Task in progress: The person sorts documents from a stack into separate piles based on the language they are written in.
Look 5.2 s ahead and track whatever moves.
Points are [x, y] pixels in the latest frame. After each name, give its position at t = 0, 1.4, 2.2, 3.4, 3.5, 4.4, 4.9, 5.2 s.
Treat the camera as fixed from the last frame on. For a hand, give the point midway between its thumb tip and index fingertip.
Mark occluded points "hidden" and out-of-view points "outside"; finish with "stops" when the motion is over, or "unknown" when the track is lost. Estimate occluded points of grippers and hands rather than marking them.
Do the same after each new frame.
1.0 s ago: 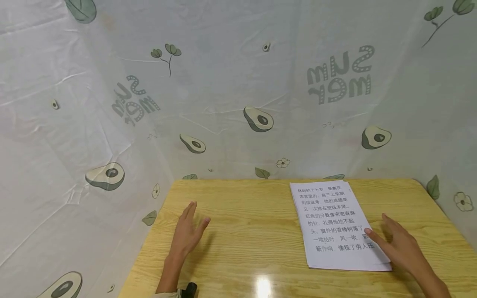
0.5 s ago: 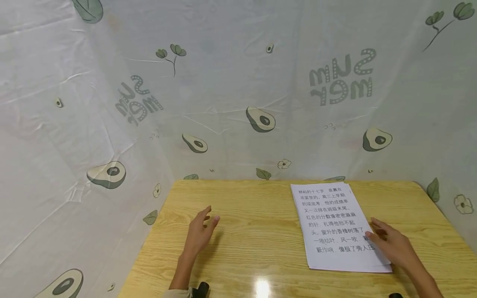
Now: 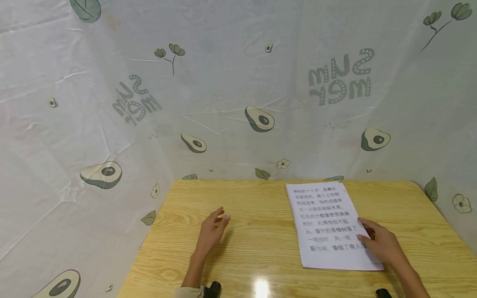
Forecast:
stack of printed papers: [331, 223] [279, 219] [275, 222] stops
sheet with Chinese text: [331, 223] [279, 219] [273, 219] [244, 215] [240, 214] [215, 220] stops
left hand: [230, 212] [256, 213] [252, 214] [222, 210] [217, 210] [193, 216] stops
right hand: [363, 226] [311, 225] [304, 224] [274, 223] [270, 222] [242, 229] [241, 231] [246, 228]

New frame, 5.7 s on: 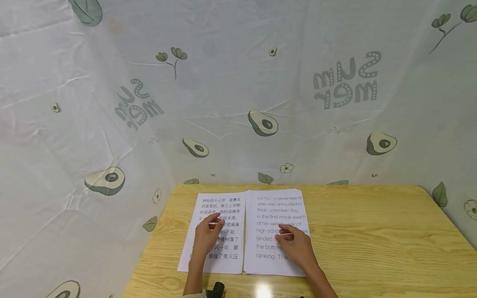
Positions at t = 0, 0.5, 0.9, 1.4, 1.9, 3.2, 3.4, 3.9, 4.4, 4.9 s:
sheet with English text: [278, 229] [278, 229] [278, 229] [277, 230] [277, 230] [278, 229] [279, 229] [290, 227] [312, 227] [329, 229]
left hand: [227, 218] [249, 217] [253, 222] [254, 222] [253, 223] [253, 222] [254, 220] [263, 220] [284, 220] [299, 222]
right hand: [282, 231] [313, 227] [312, 231] [309, 231] [310, 232] [309, 231] [311, 230] [324, 227] [348, 227] [365, 228]

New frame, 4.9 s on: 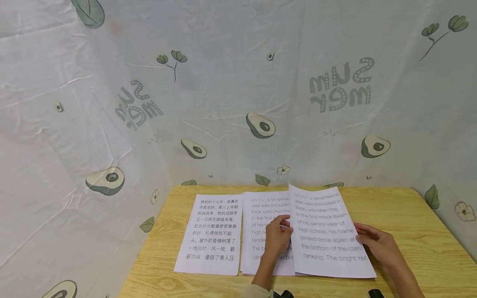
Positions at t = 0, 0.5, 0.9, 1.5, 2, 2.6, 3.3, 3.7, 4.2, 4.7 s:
sheet with English text: [325, 229] [337, 230] [341, 230] [341, 231] [343, 231] [343, 233] [341, 223] stops
left hand: [296, 222] [307, 225] [312, 225] [314, 227] [316, 225] [308, 223] [270, 220] [254, 219] [249, 222] [250, 224]
right hand: [360, 229] [372, 229] [376, 229] [379, 232] [382, 231] [381, 230] [331, 227] [316, 227] [310, 229] [308, 232]

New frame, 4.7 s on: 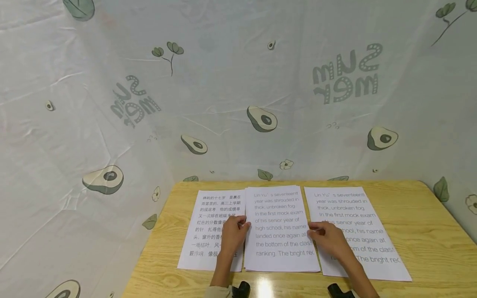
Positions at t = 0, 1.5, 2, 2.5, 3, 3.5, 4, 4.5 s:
sheet with English text: [278, 226] [279, 225] [281, 224] [294, 221] [318, 223] [334, 225] [346, 227] [353, 228]
left hand: [253, 220] [255, 220] [255, 219] [266, 216] [287, 217] [302, 218] [314, 218] [320, 218]
right hand: [313, 228] [310, 224] [313, 223] [329, 221] [353, 222] [371, 225] [384, 226] [391, 226]

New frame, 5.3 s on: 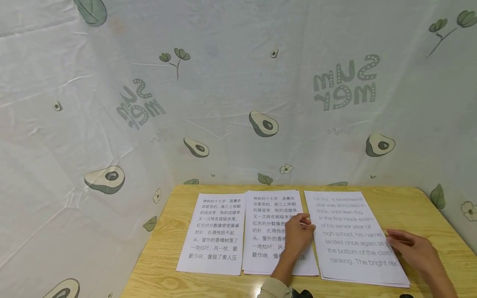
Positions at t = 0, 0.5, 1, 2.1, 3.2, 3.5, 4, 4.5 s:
left hand: [316, 220] [290, 219] [266, 218] [252, 224] [254, 226] [255, 224] [255, 225] [250, 222]
right hand: [391, 233] [369, 228] [331, 227] [313, 230] [311, 233] [309, 231] stops

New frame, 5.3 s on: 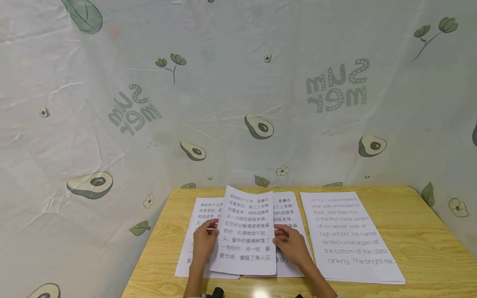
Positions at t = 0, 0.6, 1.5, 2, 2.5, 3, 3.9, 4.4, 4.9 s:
sheet with Chinese text: [246, 230] [229, 231] [212, 234] stops
left hand: [223, 226] [207, 228] [188, 231] [188, 231] [201, 226] [233, 222] [253, 222] stops
right hand: [278, 233] [259, 231] [242, 233] [241, 234] [256, 232] [289, 226] [311, 228] [310, 231] [308, 232]

